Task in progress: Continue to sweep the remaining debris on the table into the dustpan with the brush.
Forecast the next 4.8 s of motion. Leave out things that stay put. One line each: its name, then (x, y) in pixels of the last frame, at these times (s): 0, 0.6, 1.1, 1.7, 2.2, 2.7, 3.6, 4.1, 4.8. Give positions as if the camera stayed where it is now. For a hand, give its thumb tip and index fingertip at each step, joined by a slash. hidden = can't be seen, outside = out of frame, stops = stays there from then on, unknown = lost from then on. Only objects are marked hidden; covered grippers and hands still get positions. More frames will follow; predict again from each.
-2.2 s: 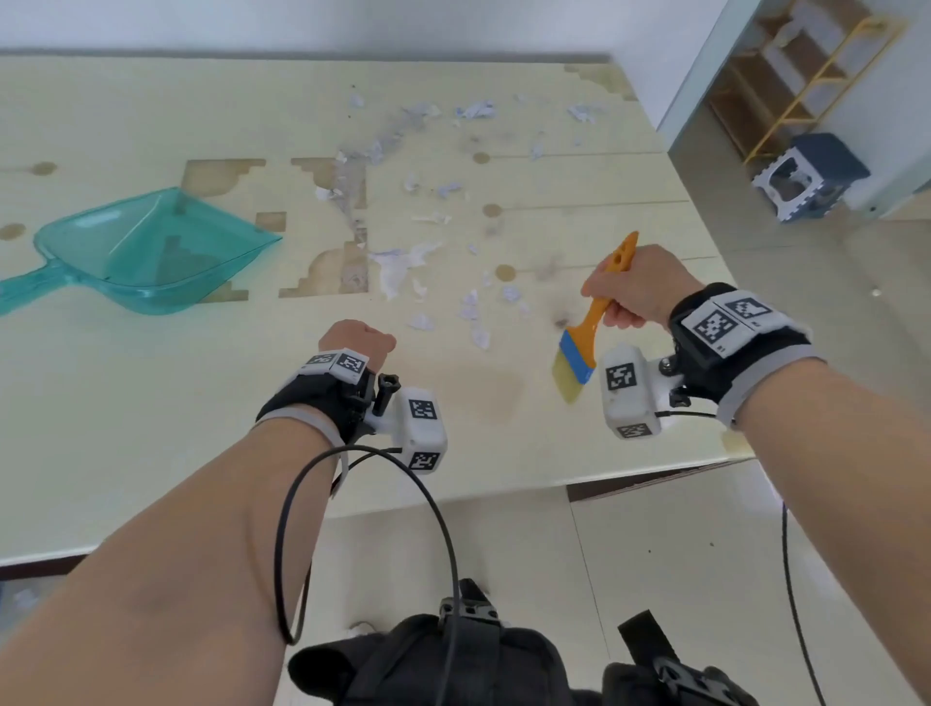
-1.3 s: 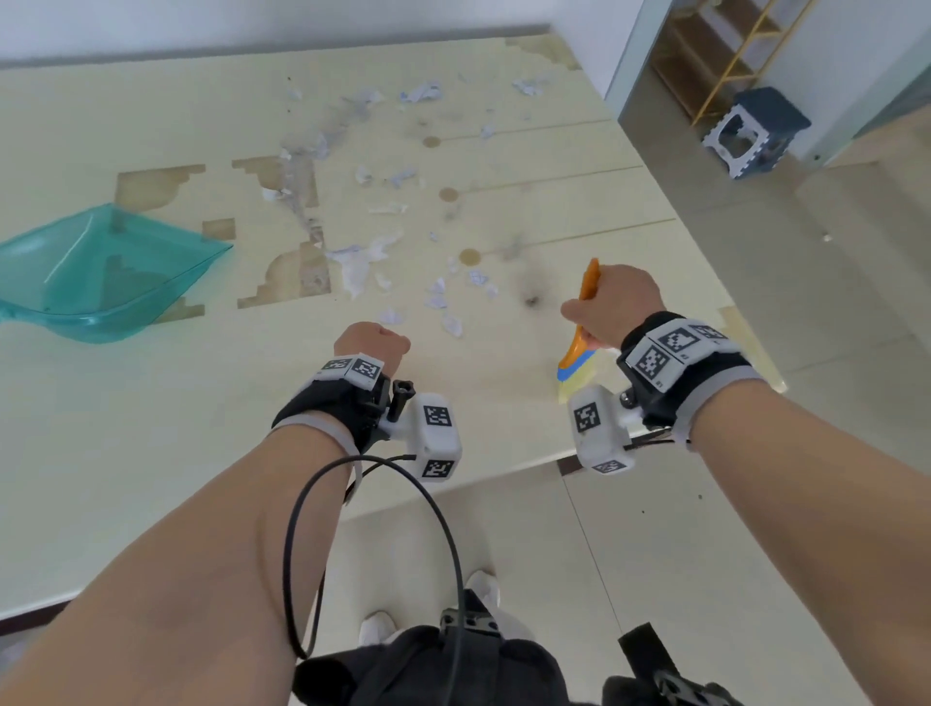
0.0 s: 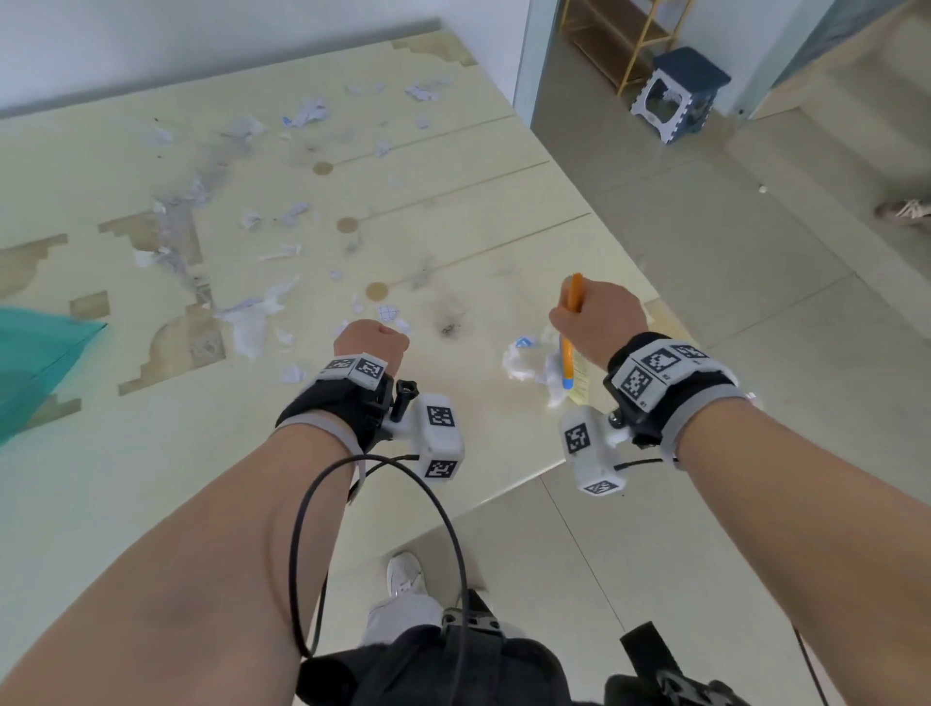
orange-handled brush with blue band: (569, 349) (567, 312) (554, 274) (518, 272) (624, 224) (603, 225) (481, 225) (495, 226) (472, 266)
pile of white paper scraps: (532, 364) (432, 326) (432, 326) (432, 326) (432, 326) (432, 326) (432, 326) (432, 326) (415, 325)
left hand: (392, 342)/(392, 347) (370, 316)/(369, 323) (356, 302)/(359, 308) (359, 289)/(364, 300) (392, 277)/(396, 285) (403, 271)/(405, 280) (365, 272)/(367, 280) (367, 275)/(368, 280) (351, 294)/(358, 302)
right hand: (563, 307)/(571, 318) (567, 275)/(573, 283) (560, 232)/(561, 246) (521, 252)/(526, 255) (628, 223)/(624, 230) (602, 215)/(607, 228) (493, 224)/(490, 221) (504, 224)/(503, 224) (483, 260)/(485, 267)

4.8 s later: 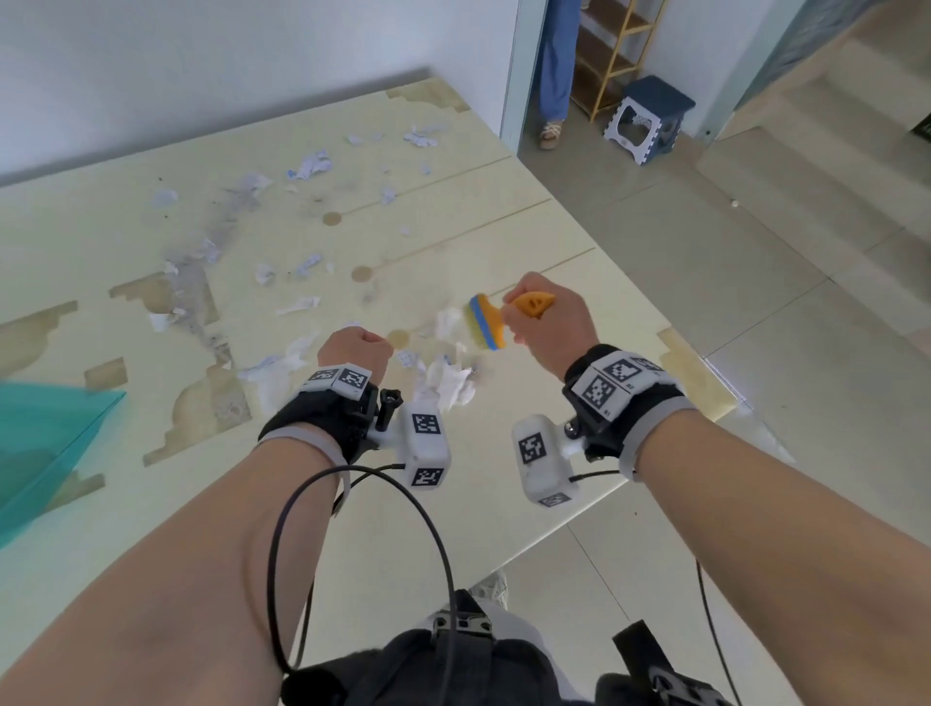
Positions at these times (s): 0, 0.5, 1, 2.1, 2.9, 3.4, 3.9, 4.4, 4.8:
orange-handled brush with blue band: (502, 314) (522, 321) (597, 388) (414, 355) (364, 405) (301, 429) (257, 426) (211, 465) (168, 422)
pile of white paper scraps: (444, 373) (284, 376) (284, 376) (278, 393) (239, 364) (159, 400) (18, 402) stops
left hand: (379, 346)/(387, 355) (366, 358)/(369, 367) (381, 367)/(387, 374) (239, 397)/(250, 407) (182, 428)/(191, 431) (139, 482)/(151, 480) (104, 496)/(117, 492) (93, 505)/(112, 503) (72, 542)/(86, 540)
right hand: (513, 309)/(515, 315) (533, 305)/(535, 311) (593, 360)/(598, 366) (383, 313)/(414, 330) (343, 391)/(361, 384) (279, 411)/(307, 414) (238, 404)/(262, 414) (186, 446)/(215, 455) (145, 395)/(173, 404)

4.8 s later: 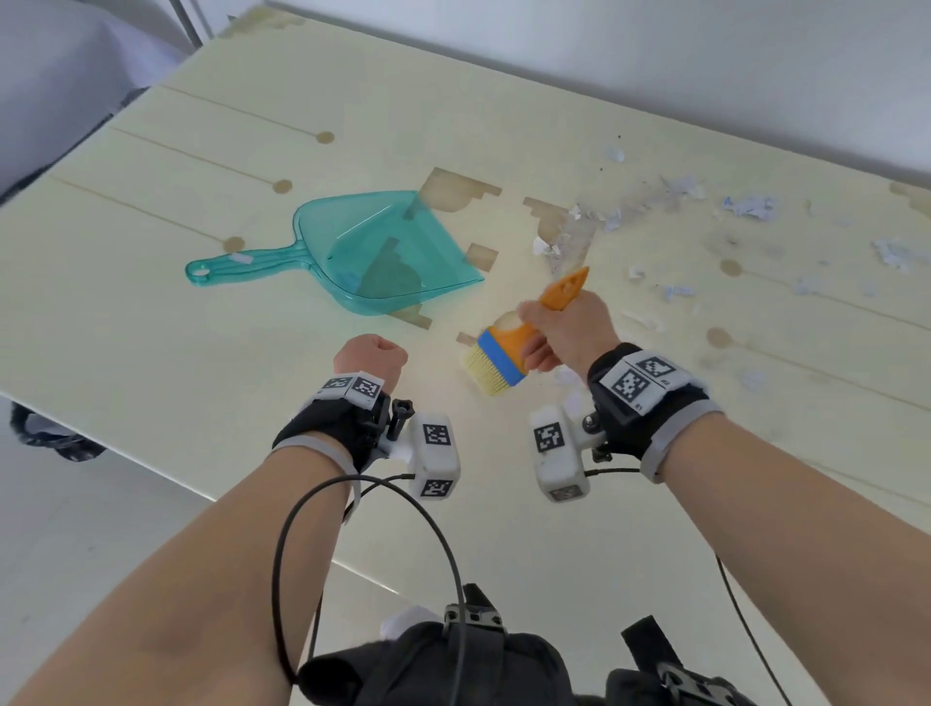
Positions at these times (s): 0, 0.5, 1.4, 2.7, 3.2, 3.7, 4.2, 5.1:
orange-handled brush with blue band: (516, 339) (573, 368) (685, 380) (798, 382) (761, 387) (805, 384) (784, 361) (833, 322)
pile of white paper scraps: (572, 384) (600, 328) (643, 332) (669, 344) stops
left hand: (397, 353)/(400, 357) (425, 337)/(427, 336) (520, 333)/(519, 335) (614, 346)/(624, 354) (600, 329)/(604, 339) (594, 314)/(594, 320) (616, 293)/(612, 299) (662, 278)/(660, 285)
right hand: (521, 308)/(531, 332) (578, 335)/(588, 361) (690, 352)/(700, 381) (806, 369)/(811, 389) (768, 376)/(775, 391) (824, 371)/(819, 390) (791, 336)/(785, 359) (845, 309)/(843, 326)

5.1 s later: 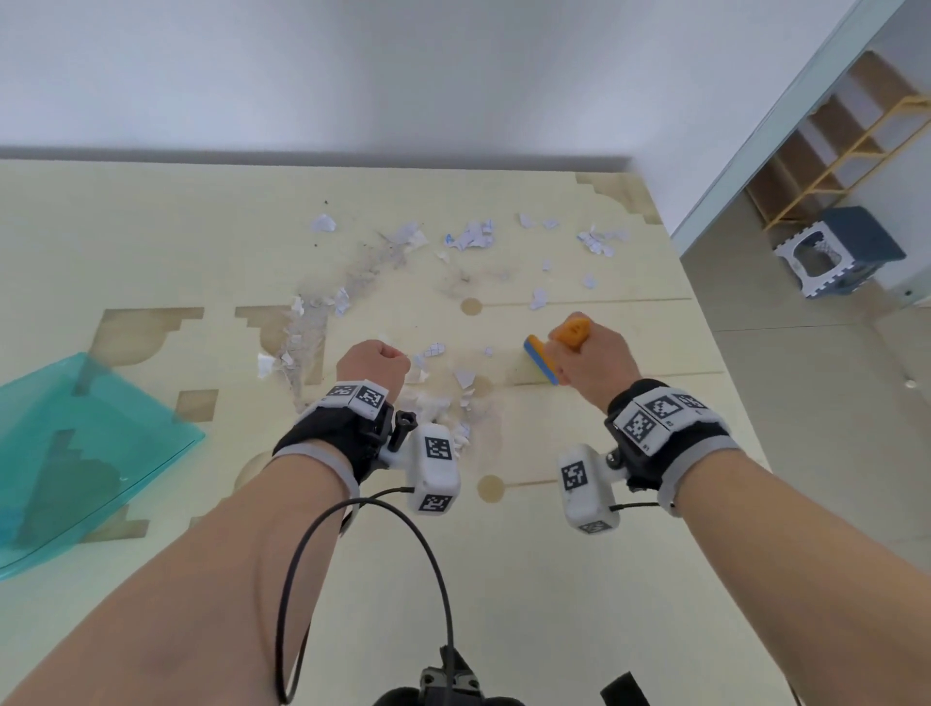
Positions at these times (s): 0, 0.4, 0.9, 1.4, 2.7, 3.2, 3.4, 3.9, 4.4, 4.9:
orange-handled brush with blue band: (551, 351) (550, 345) (591, 321) (614, 280) (623, 257) (603, 243) (638, 204) (602, 199) (562, 208) (524, 218)
left hand: (396, 359)/(400, 363) (414, 342)/(417, 348) (445, 331)/(450, 337) (455, 313)/(459, 320) (496, 282)/(499, 288) (477, 274)/(481, 276) (466, 269)/(471, 270) (455, 260)/(461, 265) (451, 259)/(458, 264) (433, 263)/(440, 266)
right hand: (554, 338)/(561, 350) (544, 338)/(560, 351) (596, 306)/(598, 323) (611, 273)/(620, 286) (631, 250)/(632, 256) (609, 234)/(609, 244) (639, 209)/(637, 208) (605, 189)/(605, 197) (566, 193)/(570, 202) (529, 204)/(533, 212)

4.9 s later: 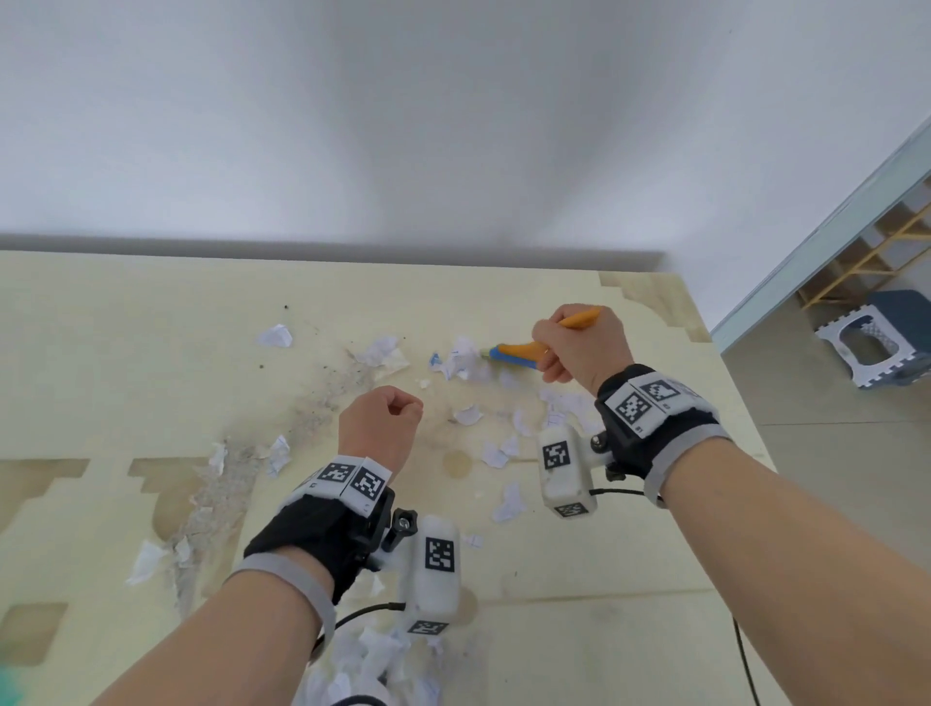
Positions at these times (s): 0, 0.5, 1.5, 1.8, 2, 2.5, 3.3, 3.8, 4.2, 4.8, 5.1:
orange-handled brush with blue band: (534, 348) (514, 381) (568, 438) (567, 489) (555, 498) (506, 551) (510, 541) (481, 429) (520, 360) (481, 334) (457, 362)
pile of white paper scraps: (378, 658) (378, 658) (378, 658) (414, 620) (427, 607) (376, 660) (352, 672) (390, 645) (395, 606) stops
left hand: (409, 401)/(419, 404) (377, 427)/(387, 431) (357, 485)/(367, 490) (335, 508)/(346, 512) (322, 528)/(333, 534) (247, 575)/(263, 577) (213, 538)/(231, 536) (241, 493)/(258, 494) (272, 460)/(281, 466) (276, 439)/(289, 442) (255, 416)/(271, 418)
right hand: (541, 331)/(546, 342) (522, 368)/(525, 381) (576, 430)/(581, 446) (568, 487)/(582, 512) (560, 477)/(570, 502) (518, 525)/(529, 560) (522, 523)/(527, 557) (489, 426)/(490, 437) (519, 360)/(522, 366) (478, 333)/(484, 338) (463, 340)/(469, 359)

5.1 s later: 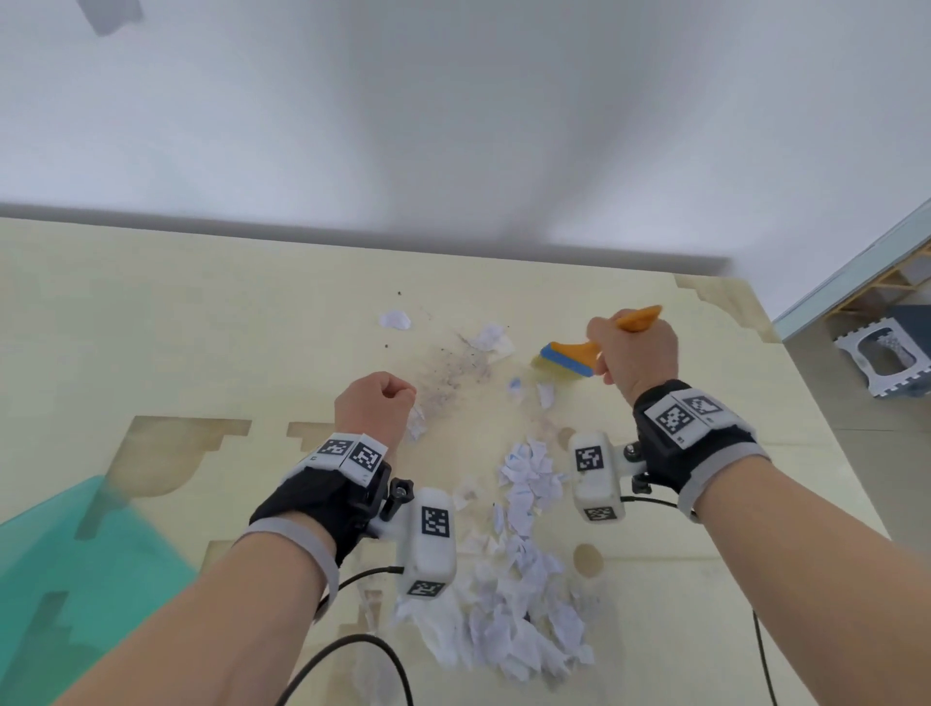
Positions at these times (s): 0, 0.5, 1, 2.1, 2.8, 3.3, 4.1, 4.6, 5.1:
orange-handled brush with blue band: (588, 349) (549, 290) (512, 269) (464, 286) (421, 284) (430, 319) (442, 335) (490, 352) (520, 371)
pile of white paper scraps: (514, 597) (514, 597) (514, 597) (514, 597) (514, 597) (514, 597) (512, 563) (512, 584) (512, 590)
left hand: (402, 389)/(411, 392) (361, 346)/(370, 346) (320, 341)/(326, 336) (299, 353)/(316, 343) (301, 357)/(315, 336) (300, 360)/(316, 337) (298, 362)/(314, 342) (300, 365)/(315, 340) (311, 377)/(321, 356)
right hand: (594, 330)/(600, 347) (551, 285)/(553, 291) (513, 265)/(517, 274) (463, 271)/(472, 281) (422, 280)/(425, 286) (431, 307)/(438, 315) (443, 331)/(447, 338) (490, 338)/(501, 346) (524, 353)/(531, 366)

